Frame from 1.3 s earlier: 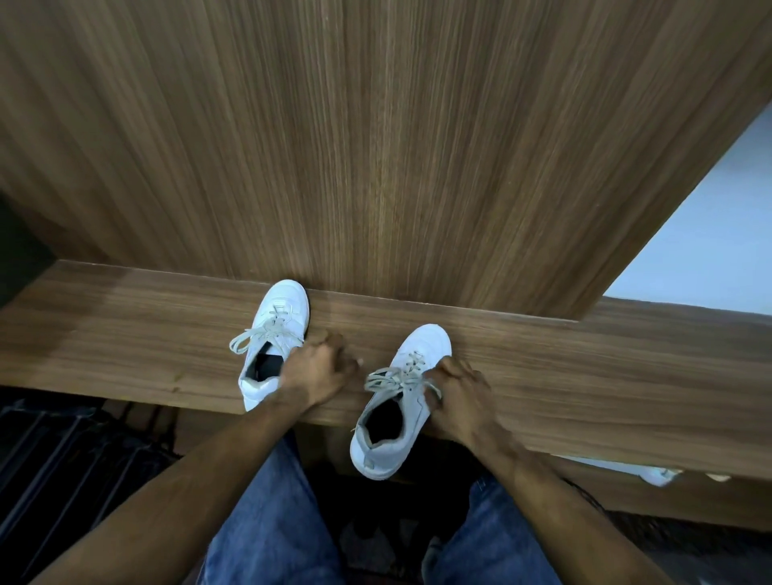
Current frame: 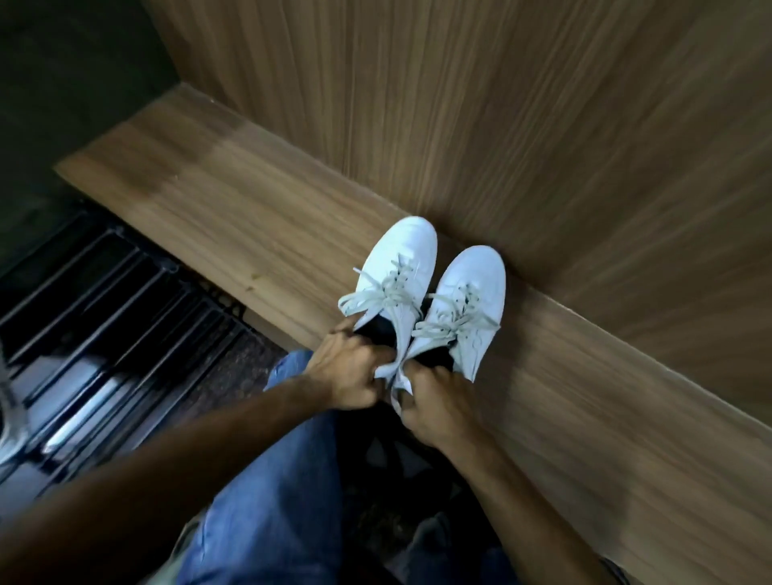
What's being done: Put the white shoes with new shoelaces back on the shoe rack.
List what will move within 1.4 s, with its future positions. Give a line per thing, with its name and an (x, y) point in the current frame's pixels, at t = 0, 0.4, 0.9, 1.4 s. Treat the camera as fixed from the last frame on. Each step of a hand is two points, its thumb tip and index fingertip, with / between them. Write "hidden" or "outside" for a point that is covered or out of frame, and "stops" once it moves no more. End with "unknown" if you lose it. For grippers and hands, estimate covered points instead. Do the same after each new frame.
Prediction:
white lace-up sneaker: (392, 296) (369, 275) (43, 199) outside
white lace-up sneaker: (458, 323) (437, 306) (180, 197) (40, 231)
left hand: (376, 388)/(371, 375) (370, 374)/(358, 381) (128, 288)/(111, 289) (38, 312)/(13, 302)
right hand: (399, 391)/(404, 375) (396, 375)/(401, 368) (163, 269)/(181, 267) (49, 269)/(59, 276)

